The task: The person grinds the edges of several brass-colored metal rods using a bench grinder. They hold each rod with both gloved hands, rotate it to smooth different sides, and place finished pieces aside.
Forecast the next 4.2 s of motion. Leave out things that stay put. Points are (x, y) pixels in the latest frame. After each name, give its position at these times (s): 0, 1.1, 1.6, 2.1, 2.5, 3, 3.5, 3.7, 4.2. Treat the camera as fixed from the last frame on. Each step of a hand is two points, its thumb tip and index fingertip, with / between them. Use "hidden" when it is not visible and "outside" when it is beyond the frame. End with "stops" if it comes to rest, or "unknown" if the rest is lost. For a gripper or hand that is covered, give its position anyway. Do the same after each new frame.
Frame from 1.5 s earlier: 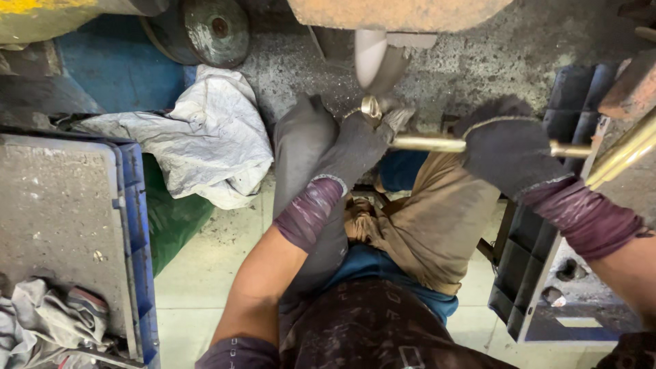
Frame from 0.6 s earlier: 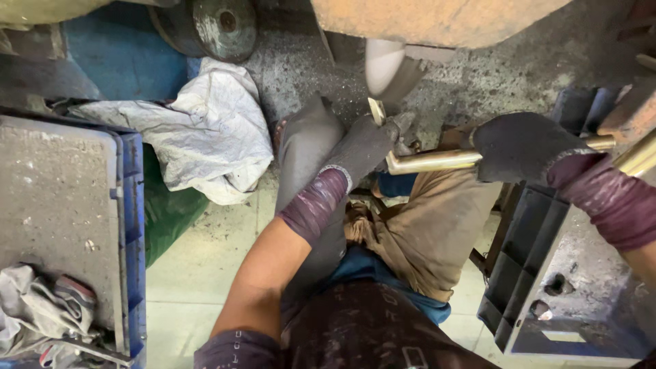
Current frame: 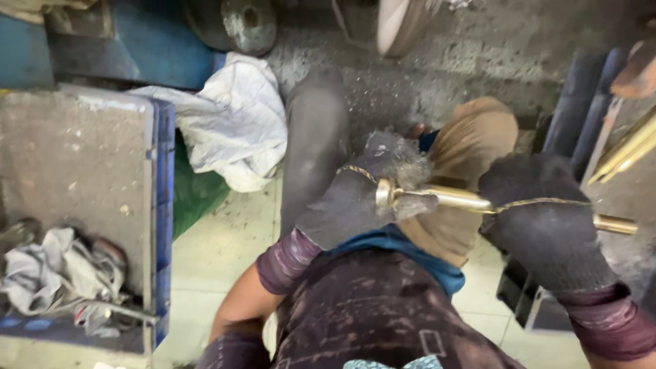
L-shaped brass rod with flat arm: (451, 198) (459, 241) (377, 198) (289, 133) (333, 86) (352, 101) (365, 91) (358, 84) (351, 81)
small rounded silvery-gray lump: (563, 289) (563, 289) (563, 289) (573, 279) (583, 268) (601, 249) (400, 121) (366, 110) (360, 97)
left hand: (420, 204)/(416, 173) (364, 256)/(360, 233) (387, 234)/(411, 226) (341, 163)/(323, 134) (328, 129)/(306, 107) (340, 131)/(328, 111) (352, 120)/(338, 103) (342, 114)/(337, 96) (337, 108)/(336, 95)
right hand: (490, 213)/(491, 196) (449, 289)/(460, 269) (410, 246)/(432, 212) (559, 256)/(572, 245) (545, 273)/(550, 275) (577, 244)/(584, 226) (394, 127)/(396, 114) (367, 108)/(366, 93) (358, 107)/(365, 100)

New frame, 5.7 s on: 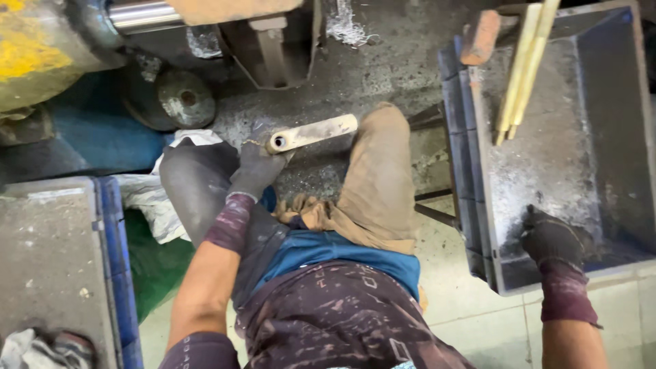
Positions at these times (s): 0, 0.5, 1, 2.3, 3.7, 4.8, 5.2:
L-shaped brass rod with flat arm: (308, 134) (258, 155) (271, 157) (305, 164) (285, 118) (277, 115) (275, 117)
left hand: (295, 147)/(287, 132) (257, 181)/(240, 157) (271, 183)/(262, 167) (282, 189)/(270, 169) (286, 146)/(263, 136) (283, 147)/(263, 136) (286, 145)/(267, 139)
right hand: (522, 233)/(524, 213) (519, 222)/(531, 202) (506, 233)/(494, 215) (334, 153)/(323, 140) (322, 109)/(311, 104) (301, 102)/(293, 98) (310, 103)/(298, 99)

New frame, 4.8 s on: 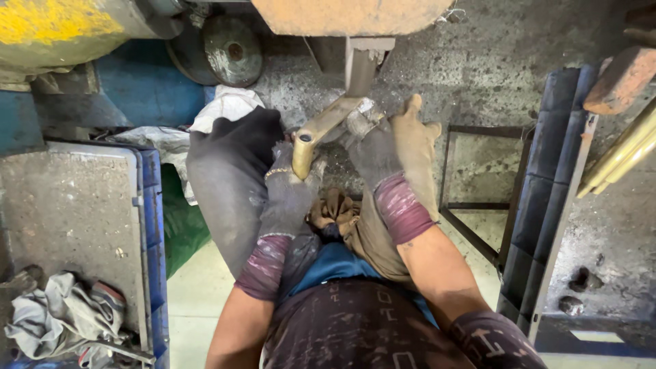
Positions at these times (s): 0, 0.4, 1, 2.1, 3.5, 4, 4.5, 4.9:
L-shaped brass rod with flat arm: (323, 123) (319, 121) (319, 121) (313, 117) (374, 255) (378, 281) (392, 289) (391, 266)
left hand: (324, 161)/(303, 144) (328, 158)/(307, 147) (335, 153)/(316, 152) (333, 155)/(322, 145) (337, 242)/(333, 215) (337, 266)/(331, 241) (366, 240)/(369, 217) (369, 221)/(373, 203)
right hand: (354, 114)/(346, 105) (362, 109)/(348, 100) (348, 122)/(356, 111) (340, 116)/(342, 104) (436, 292)/(431, 239) (444, 291)/(457, 265) (417, 342)/(442, 287) (412, 322)/(438, 272)

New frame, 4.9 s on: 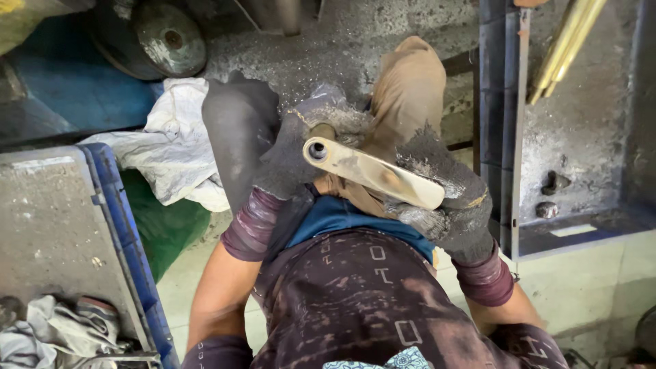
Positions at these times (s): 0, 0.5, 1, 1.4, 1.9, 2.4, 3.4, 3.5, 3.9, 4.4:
L-shaped brass rod with flat arm: (369, 172) (342, 101) (326, 67) (313, 63) (295, 60) (309, 60) (305, 59) (302, 58) (291, 56) (378, 166)
left hand: (341, 141)/(341, 121) (324, 114)/(323, 98) (315, 102)/(317, 94) (311, 96)/(317, 91) (303, 95)/(310, 94) (303, 91)/(306, 97) (297, 90)/(298, 98) (296, 91)/(298, 98) (295, 106)/(285, 100) (335, 164)/(327, 136)
right hand: (397, 212)/(413, 156) (383, 118)/(379, 88) (366, 80)/(378, 51) (360, 64)/(370, 40) (330, 54)/(336, 38) (362, 73)/(363, 55) (375, 44)/(366, 51) (366, 42)/(362, 49) (324, 63)/(330, 60) (394, 153)/(415, 130)

